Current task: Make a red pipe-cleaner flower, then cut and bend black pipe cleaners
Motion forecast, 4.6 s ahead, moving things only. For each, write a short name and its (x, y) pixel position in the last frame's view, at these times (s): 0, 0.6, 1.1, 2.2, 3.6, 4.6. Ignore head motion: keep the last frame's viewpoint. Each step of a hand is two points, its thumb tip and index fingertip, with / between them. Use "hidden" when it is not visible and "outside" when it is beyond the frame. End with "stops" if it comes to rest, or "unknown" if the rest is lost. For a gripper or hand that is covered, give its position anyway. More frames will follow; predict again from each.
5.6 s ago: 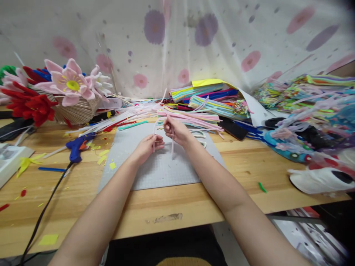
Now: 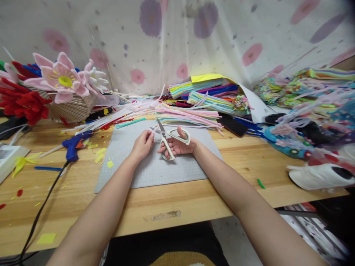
white-handled scissors: (168, 137) (170, 134) (171, 134) (184, 136) (172, 137) (172, 137)
pale pink pipe cleaner: (153, 133) (159, 136) (157, 136) (129, 139) stops
pale pink pipe cleaner: hidden hidden hidden (161, 119) (164, 117) (166, 135)
left hand: (153, 135)/(154, 138) (159, 139)/(161, 142) (156, 140)/(158, 144) (157, 126)/(160, 123) (162, 136)/(164, 139) (167, 140)/(169, 143)
right hand: (177, 123)/(163, 145) (179, 120)/(164, 139) (176, 122)/(167, 139) (187, 138)/(185, 136) (173, 126)/(171, 131) (164, 133)/(167, 137)

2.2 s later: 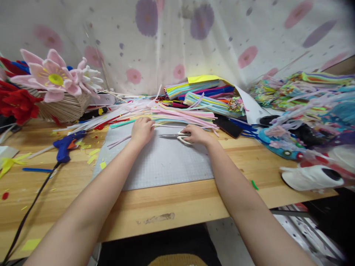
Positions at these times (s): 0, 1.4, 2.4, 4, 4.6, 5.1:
white-handled scissors: (180, 137) (167, 138) (167, 138) (167, 138) (180, 138) (181, 126)
pale pink pipe cleaner: (157, 120) (159, 118) (161, 136) (163, 135) (152, 134) (151, 130)
left hand: (153, 127)/(155, 124) (157, 137)/(159, 140) (162, 142)/(164, 145) unknown
right hand: (183, 139)/(181, 137) (168, 127)/(166, 132) (159, 134)/(162, 138) (170, 127)/(172, 127) (186, 141)/(183, 136) (180, 128)/(178, 128)

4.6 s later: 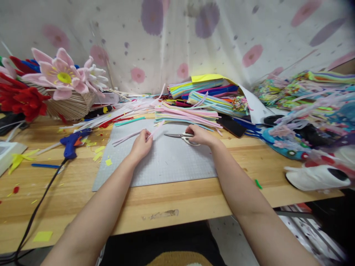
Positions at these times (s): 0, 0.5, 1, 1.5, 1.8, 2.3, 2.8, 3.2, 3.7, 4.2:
white-handled scissors: (184, 137) (185, 124) (171, 135) (173, 136) (173, 133) (179, 128) (183, 127) (181, 126) (188, 133) (186, 133)
pale pink pipe cleaner: (156, 132) (155, 128) (153, 130) (153, 126) (155, 130) (166, 132) (167, 128) (155, 126) (140, 129) (126, 126)
left hand: (152, 137)/(151, 136) (148, 134)/(147, 135) (146, 132)/(146, 133) (148, 133)/(146, 132) (151, 134)/(150, 132) (160, 138)/(162, 137) (159, 137)/(161, 137) (145, 131)/(150, 129) (134, 134)/(136, 124) (142, 134)/(142, 126)
right hand: (190, 140)/(187, 135) (185, 127)/(183, 127) (177, 123)/(166, 141) (177, 124)/(166, 145) (179, 122)/(166, 141) (188, 117)/(170, 133) (187, 117)/(175, 131) (180, 123)/(175, 135) (191, 136)/(189, 135) (185, 121)/(182, 119)

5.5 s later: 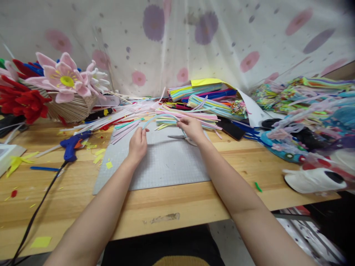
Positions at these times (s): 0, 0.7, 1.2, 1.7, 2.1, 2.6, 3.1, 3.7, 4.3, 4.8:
bunch of light blue pipe cleaners: (160, 116) (162, 131) (159, 132) (158, 131) (157, 130) (158, 130) (155, 131) stops
left hand: (144, 131)/(148, 132) (166, 143)/(168, 145) (166, 144)/(167, 148) (167, 147)/(166, 149) (163, 144)/(166, 144) (164, 145)/(165, 145) (166, 148)/(165, 148) (165, 146)/(164, 147) (160, 144)/(162, 143) (163, 146)/(163, 137)
right hand: (178, 123)/(177, 125) (168, 117)/(168, 126) (161, 129)/(160, 132) (157, 136)/(161, 137) (160, 135)/(161, 140) (162, 134)/(164, 137) (158, 139)/(161, 142) (157, 142)/(156, 142) stops

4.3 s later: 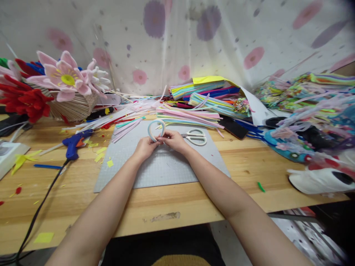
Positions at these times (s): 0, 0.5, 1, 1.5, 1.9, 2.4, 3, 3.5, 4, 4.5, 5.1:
white-handled scissors: (191, 136) (191, 136) (191, 136) (191, 136) (189, 136) (191, 136) (174, 130) (169, 130) (174, 126) (174, 128) (183, 123)
bunch of light blue pipe cleaners: (156, 130) (155, 129) (162, 132) (168, 137) (146, 125) (145, 124) (137, 123) (155, 129) (156, 128) (154, 129) (137, 123)
left hand: (161, 143)/(163, 142) (164, 145)/(163, 135) (170, 153)/(170, 143) (169, 155)/(170, 148) (152, 141)/(152, 142) (140, 135)/(137, 137) (135, 133)/(133, 135) (146, 137)/(146, 137) (145, 135)/(146, 134) (143, 136)/(142, 134) (142, 138)/(140, 140)
right hand: (157, 139)/(158, 140) (158, 140)/(157, 140) (157, 146)/(156, 145) (162, 134)/(167, 135) (188, 134)/(188, 130) (195, 139)/(195, 137) (176, 120)/(165, 136) (178, 117)/(157, 137) (186, 115)/(164, 131) (180, 116)/(169, 136) (178, 128)/(182, 127)

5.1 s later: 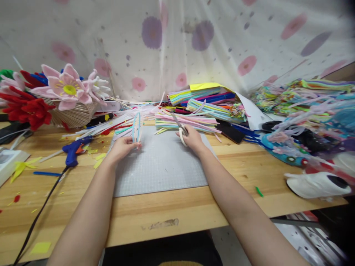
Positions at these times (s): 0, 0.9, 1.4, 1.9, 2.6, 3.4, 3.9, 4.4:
white-handled scissors: (181, 129) (188, 139) stops
bunch of light blue pipe cleaners: (136, 129) (129, 134) stops
left hand: (141, 144)/(139, 145) (135, 146)/(139, 137) (139, 142)/(139, 134) (147, 141)/(145, 145) (142, 142)/(145, 140) (137, 140)/(141, 136) (164, 131)/(167, 122) (183, 130)/(186, 118)
right hand: (176, 133)/(180, 132) (194, 141)/(191, 140) (191, 133)/(188, 130) (178, 129)/(174, 125) (180, 128)/(178, 124) (180, 124)/(177, 123) (199, 110)/(202, 98) (204, 121)/(197, 112)

